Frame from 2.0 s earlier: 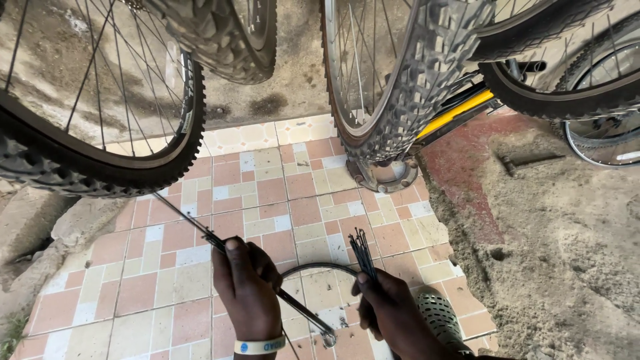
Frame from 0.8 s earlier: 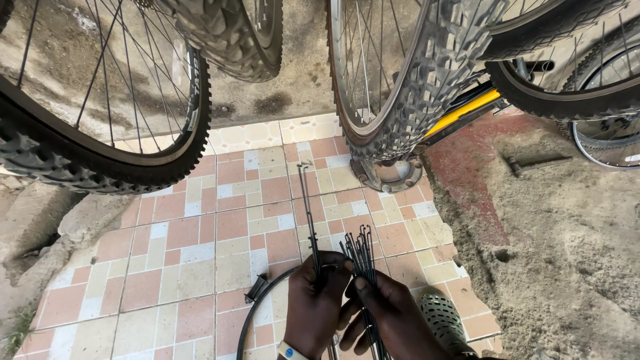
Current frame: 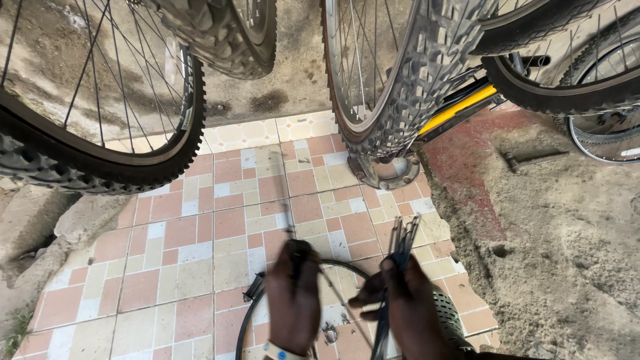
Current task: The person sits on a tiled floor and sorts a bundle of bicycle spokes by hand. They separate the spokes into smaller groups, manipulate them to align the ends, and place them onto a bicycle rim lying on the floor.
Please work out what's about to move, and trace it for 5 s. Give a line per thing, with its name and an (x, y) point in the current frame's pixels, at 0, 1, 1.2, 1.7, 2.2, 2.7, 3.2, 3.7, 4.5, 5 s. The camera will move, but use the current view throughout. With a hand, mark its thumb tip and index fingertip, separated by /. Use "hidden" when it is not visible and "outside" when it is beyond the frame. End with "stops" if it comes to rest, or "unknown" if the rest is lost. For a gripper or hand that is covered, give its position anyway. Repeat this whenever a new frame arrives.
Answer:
bundle of black bicycle spokes: (296, 260) (313, 297) (314, 270) (328, 271) (309, 266) (310, 260) (311, 257) (309, 256) (307, 259) (313, 252)
second bundle of black bicycle spokes: (392, 285) (401, 277) (434, 239) (378, 270) (368, 308) (370, 279) (363, 279) (374, 279) (393, 282) (363, 282)
left hand: (312, 257)/(314, 262) (315, 268)/(313, 281) (323, 262)/(328, 291) (331, 273)/(348, 301) (334, 252)/(332, 290) (329, 250)/(348, 263) (349, 260)/(349, 271) (346, 259)/(352, 263) (312, 261)/(320, 268) (339, 254)/(341, 260)
right hand: (387, 260)/(384, 271) (370, 269)/(359, 266) (397, 234)/(396, 249) (348, 279)/(346, 274) (356, 301)/(342, 323) (354, 278)/(357, 301) (355, 280)/(357, 296) (364, 273)/(351, 286) (380, 270)/(375, 279) (350, 285)/(343, 293)

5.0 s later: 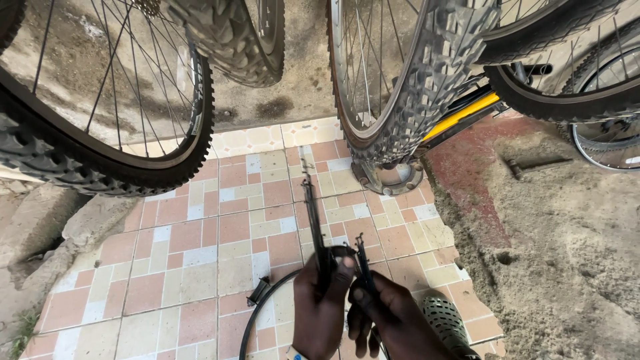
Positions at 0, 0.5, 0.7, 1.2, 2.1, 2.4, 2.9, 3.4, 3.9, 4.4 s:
bundle of black bicycle spokes: (320, 255) (325, 256) (303, 256) (289, 269) (331, 263) (308, 256) (302, 253) (303, 254) (321, 259) (318, 258)
second bundle of black bicycle spokes: (369, 285) (386, 286) (420, 291) (400, 298) (384, 249) (358, 280) (360, 280) (359, 280) (365, 280) (375, 280)
left hand: (346, 257)/(347, 263) (338, 259)/(338, 280) (313, 250)/(313, 268) (300, 252)/(304, 266) (333, 266)/(346, 295) (333, 252)/(339, 259) (321, 252)/(333, 257) (330, 257)/(332, 258) (347, 267)/(348, 270) (331, 266)/(327, 267)
right hand: (356, 288)/(349, 296) (375, 274)/(361, 274) (430, 247)/(419, 259) (359, 296)/(354, 288) (370, 256)/(364, 263) (355, 283)/(345, 302) (356, 283)/(340, 289) (354, 284)/(348, 296) (353, 283)/(346, 290) (363, 274)/(355, 282)

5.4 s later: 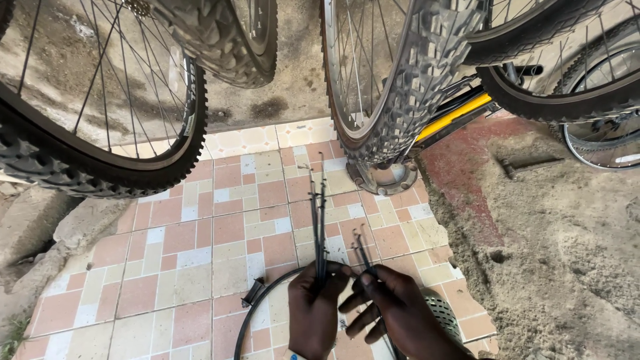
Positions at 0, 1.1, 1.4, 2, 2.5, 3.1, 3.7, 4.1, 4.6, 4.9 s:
bundle of black bicycle spokes: (320, 260) (330, 264) (316, 260) (298, 253) (308, 258) (333, 258) (329, 258) (322, 257) (330, 258) (318, 256)
second bundle of black bicycle spokes: (373, 282) (384, 263) (357, 283) (364, 311) (365, 286) (359, 278) (358, 286) (363, 287) (358, 298) (352, 300)
left hand: (345, 272)/(348, 275) (342, 267)/(350, 287) (324, 263)/(335, 282) (317, 260)/(335, 264) (332, 255)/(334, 293) (350, 290)/(360, 277) (343, 277)/(339, 292) (340, 272)/(343, 281) (345, 266)/(347, 279) (338, 260)/(333, 277)
right hand: (363, 274)/(356, 290) (358, 267)/(367, 280) (340, 294)/(337, 286) (360, 309)/(344, 313) (355, 288)/(344, 305) (356, 267)/(354, 316) (349, 286)/(341, 294) (351, 287)/(339, 286) (345, 297)/(330, 295) (347, 294)/(328, 290)

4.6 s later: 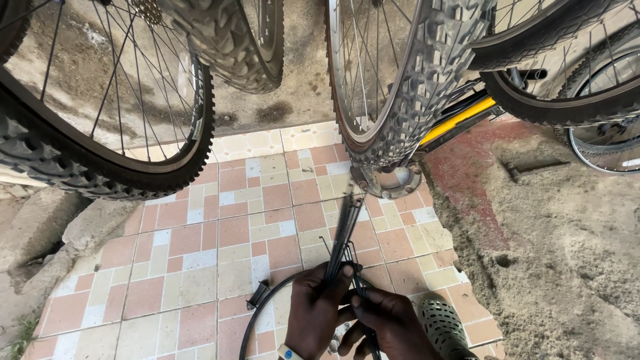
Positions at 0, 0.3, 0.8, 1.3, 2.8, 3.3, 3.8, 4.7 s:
bundle of black bicycle spokes: (335, 260) (323, 258) (331, 260) (326, 260) (326, 268) (340, 281) (331, 281) (320, 274)
left hand: (350, 268)/(352, 281) (343, 262)/(338, 279) (352, 270)/(341, 287) (348, 265)/(342, 279) (346, 272)/(362, 279) (371, 283)/(376, 285) (349, 270)/(360, 268) (333, 259)/(339, 268)
right hand: (350, 298)/(336, 297) (352, 296)/(333, 292) (355, 296)/(336, 281) (355, 296)/(338, 296) unknown

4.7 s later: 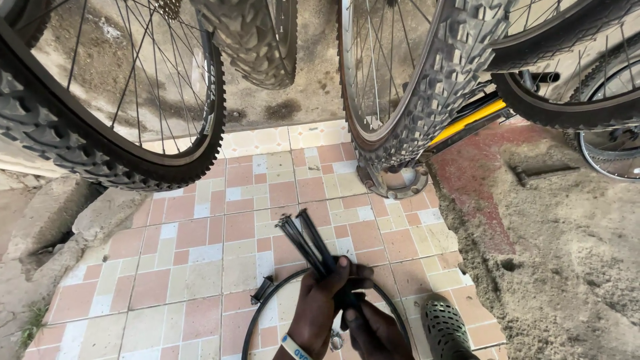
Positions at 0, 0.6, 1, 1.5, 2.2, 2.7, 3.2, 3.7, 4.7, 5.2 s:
bundle of black bicycle spokes: (328, 272) (344, 263) (325, 268) (304, 296) (302, 329) (257, 328) (266, 359) (247, 357) (269, 353) (274, 352)
left hand: (342, 257)/(348, 266) (345, 264)/(358, 246) (325, 253)/(327, 273) (301, 276)/(307, 286) (303, 317)/(311, 333) (261, 326)/(269, 337) (269, 357)/(269, 359) (250, 357)/outside outside/(266, 357) outside/(269, 355)
right hand: (351, 309)/(342, 318) (357, 297)/(344, 321) (349, 298)/(348, 324) (324, 333)/outside outside (387, 319)/(386, 332) (385, 340)/(387, 349) outside (323, 307)/(308, 301) (333, 352)/(319, 346)

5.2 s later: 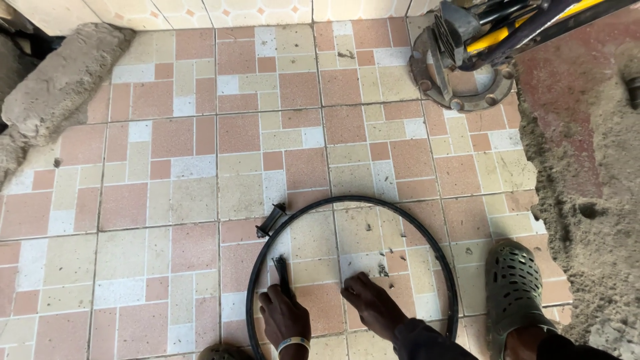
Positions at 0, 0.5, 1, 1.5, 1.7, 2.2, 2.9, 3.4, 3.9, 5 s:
bundle of black bicycle spokes: (286, 292) (289, 307) stops
small round metal spoke wrench: (374, 296) (374, 296) (374, 296) (374, 296) (374, 296) (374, 296) (374, 296) (374, 296) (346, 282) (337, 286)
pile of small metal spoke nipples: (384, 269) (373, 280) (374, 276) (379, 271) (381, 273) stops
left hand: (287, 303)/(279, 293) (342, 302)/(329, 288) (351, 289)/(355, 280) (361, 287)/(364, 272) (361, 292)/(358, 277) (366, 286)/(371, 269) (384, 315)/(371, 287) (371, 302)/(363, 290) (342, 284)/(339, 287) (367, 296)/(369, 262)
right hand: (359, 298)/(343, 292) (398, 250)/(368, 227) (410, 257)/(399, 236) (425, 275)/(428, 261) (433, 274)/(440, 258) (399, 274)/(390, 267) (399, 317)/(401, 292) (403, 334)/(418, 332) (405, 333)/(413, 333) (394, 289)/(398, 281)

